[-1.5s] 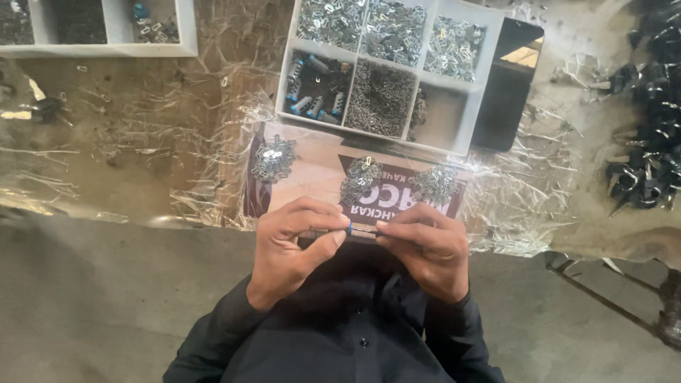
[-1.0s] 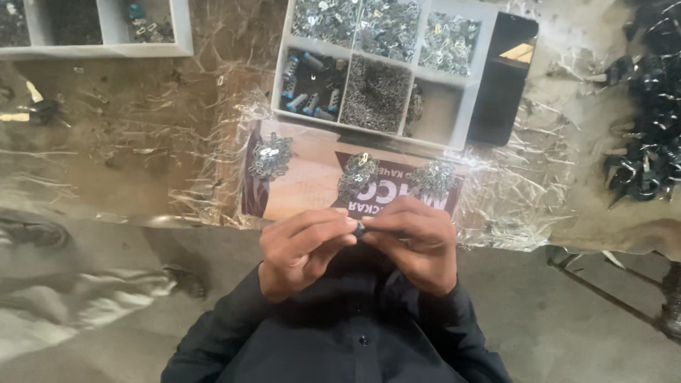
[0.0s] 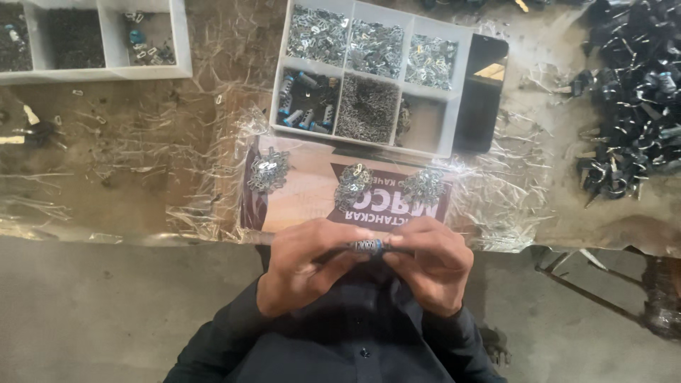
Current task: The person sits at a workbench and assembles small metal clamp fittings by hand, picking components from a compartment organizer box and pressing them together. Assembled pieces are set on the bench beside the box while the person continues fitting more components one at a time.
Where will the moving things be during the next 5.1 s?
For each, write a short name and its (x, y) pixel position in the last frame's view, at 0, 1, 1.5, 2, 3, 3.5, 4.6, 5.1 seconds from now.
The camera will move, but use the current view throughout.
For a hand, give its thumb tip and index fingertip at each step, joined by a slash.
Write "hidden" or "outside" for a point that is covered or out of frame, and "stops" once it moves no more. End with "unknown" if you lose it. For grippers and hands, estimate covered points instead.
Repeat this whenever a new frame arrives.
blue-capped metal lock cylinder with key: (367, 246) (385, 239) (410, 235) (408, 233) hidden hidden hidden hidden
pair of black-headed keys: hidden hidden hidden hidden hidden (602, 79) (564, 138) (515, 183)
left hand: (361, 255)/(361, 238) (384, 248)/(387, 227) (409, 243)/(412, 225) (389, 239)/(393, 226) (355, 199)/(351, 182) (373, 188)/(367, 171) (385, 205)/(383, 191) (328, 153)/(338, 131)
right hand: (387, 256)/(395, 239) (407, 235)/(401, 228) (426, 233)/(422, 224) (425, 246)/(427, 234) (577, 110)/(587, 51) (587, 84)/(622, 71) (559, 139)/(562, 130) (497, 177)/(513, 171)

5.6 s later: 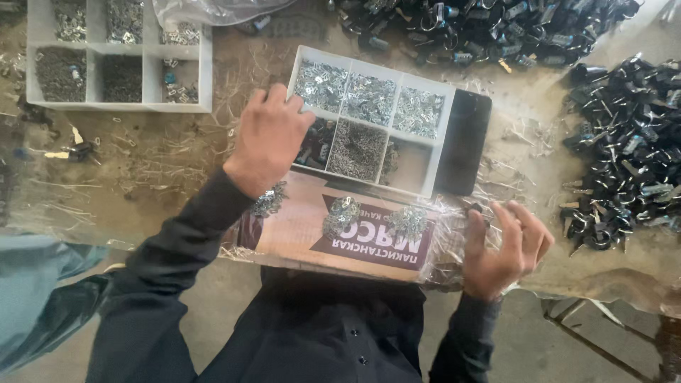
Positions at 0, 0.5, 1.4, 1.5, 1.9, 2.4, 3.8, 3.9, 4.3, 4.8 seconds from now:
pair of black-headed keys: (490, 221) (475, 216) stops
blue-capped slotted metal lock cylinder: hidden hidden (341, 139) (344, 141) (345, 143) (347, 146) stops
left hand: (298, 127)/(300, 126) (326, 188)/(342, 159) (342, 157)/(341, 117) (343, 159)/(340, 121) (345, 161)/(341, 126) (346, 164)/(343, 129) (350, 171)/(343, 136) (350, 169)/(343, 135) (350, 171)/(344, 138) (347, 169)/(343, 132)
right hand: (474, 210)/(493, 207) (351, 187)/(356, 169) (363, 134)/(366, 124) (363, 141)/(365, 131) (365, 149)/(363, 148) (363, 149)/(361, 154) (368, 163)/(374, 151) (368, 161)/(374, 150) (367, 161)/(369, 149) (368, 145)/(373, 134)

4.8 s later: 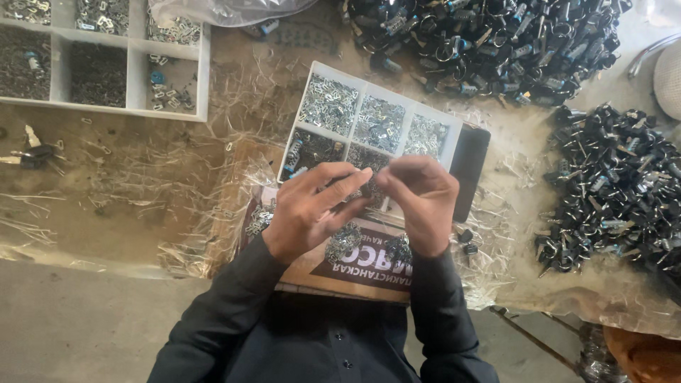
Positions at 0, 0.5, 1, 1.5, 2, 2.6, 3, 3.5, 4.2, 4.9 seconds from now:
left hand: (365, 204)/(368, 171) (364, 195)/(362, 161) (363, 198)/(359, 171) (362, 199)/(358, 169) (363, 199)/(359, 172) (360, 194)/(354, 164) (361, 195)/(356, 164) (359, 201)/(362, 170) (357, 203)/(370, 175) (356, 193)/(361, 163)
right hand: (383, 177)/(389, 167) (380, 173)/(382, 170) (374, 181)/(368, 180) (377, 186)/(375, 177) (375, 191)/(376, 179) (368, 169)/(373, 165) (372, 175)/(378, 169) (377, 193)/(375, 188) (377, 200)/(374, 192) (374, 174)/(377, 166)

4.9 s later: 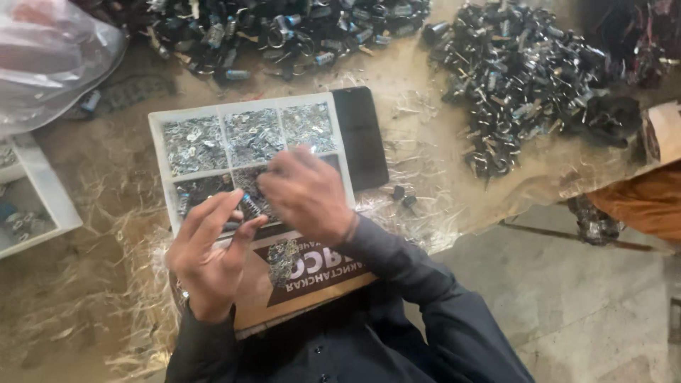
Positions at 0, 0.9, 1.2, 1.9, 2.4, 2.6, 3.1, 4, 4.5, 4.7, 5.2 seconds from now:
blue-capped slotted metal lock cylinder: (250, 206) (250, 213) (242, 215) (233, 326) (175, 368) (205, 340) (224, 335) (314, 316) (315, 318) (280, 316) (295, 312)
left hand: (254, 219)/(237, 191) (257, 221)/(239, 197) (257, 221)/(226, 202) (254, 332)/(216, 318) (193, 361)/(147, 365) (221, 342)/(185, 335) (244, 339)/(211, 327) (323, 329)/(304, 303) (318, 330)/(307, 306) (289, 327)/(271, 303) (302, 324)/(287, 300)
right hand: (265, 190)/(261, 182) (268, 209)/(269, 201) (294, 214)/(295, 200) (289, 327)/(288, 310) (239, 336)/(231, 301) (252, 328)/(246, 295) (289, 321)/(267, 318) (331, 310)/(331, 306) (328, 308)/(326, 292) (307, 293)/(306, 269) (332, 307)/(319, 301)

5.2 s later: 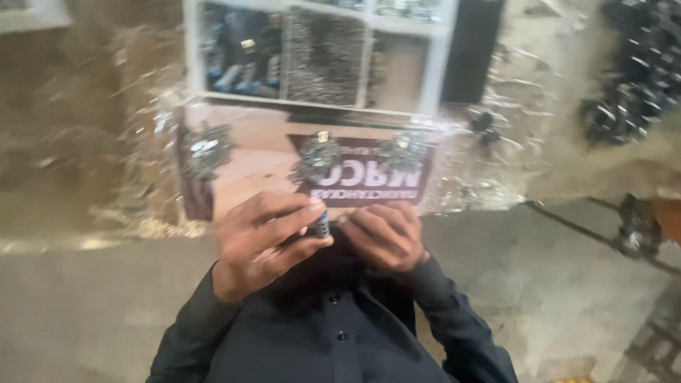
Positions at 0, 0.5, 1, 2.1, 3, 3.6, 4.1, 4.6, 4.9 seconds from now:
blue-capped slotted metal lock cylinder: (321, 224) (327, 226) (345, 232) (336, 239) (355, 249) (359, 245) (362, 241) (373, 241) (366, 246)
left hand: (325, 240)/(317, 207) (330, 242)/(322, 208) (345, 247)/(339, 217) (340, 253)/(330, 220) (354, 265)/(355, 233) (353, 258)/(361, 232) (359, 259)/(360, 229) (369, 259)/(372, 228) (360, 260)/(367, 230)
right hand: (356, 231)/(345, 221) (347, 226)/(351, 216) (348, 225)/(349, 211) (318, 224)/(315, 216) (376, 256)/(382, 255) (372, 242)/(393, 237) (374, 214)/(408, 187) (400, 243)/(401, 237) (374, 251)/(389, 251)

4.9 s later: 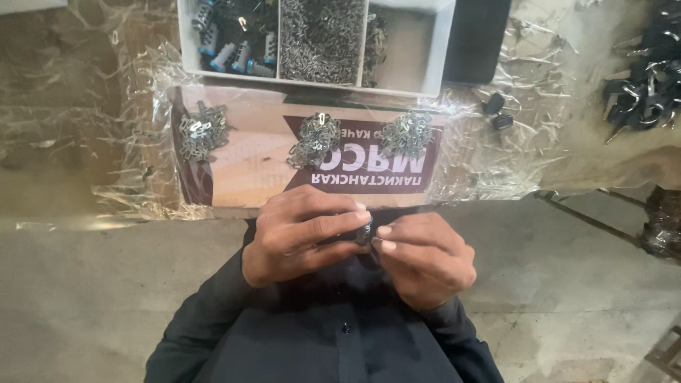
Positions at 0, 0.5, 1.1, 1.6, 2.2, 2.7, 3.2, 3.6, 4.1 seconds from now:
blue-capped slotted metal lock cylinder: (364, 232) (282, 226) (161, 216) (210, 216) (339, 217) (348, 221) (359, 219) (345, 211) (352, 216)
left hand: (357, 247)/(364, 215) (357, 239)/(365, 211) (188, 234)/(131, 208) (229, 235)/(185, 204) (343, 236)/(335, 202) (348, 242)/(344, 202) (354, 238)/(353, 206) (345, 234)/(337, 198) (350, 237)/(347, 201)
right hand: (373, 238)/(388, 237) (380, 232)/(374, 225) (258, 211)/(248, 179) (289, 220)/(263, 205) (400, 235)/(409, 225) (360, 222)/(369, 220) (368, 220)/(373, 202) (364, 201)/(390, 161) (375, 206)/(373, 202)

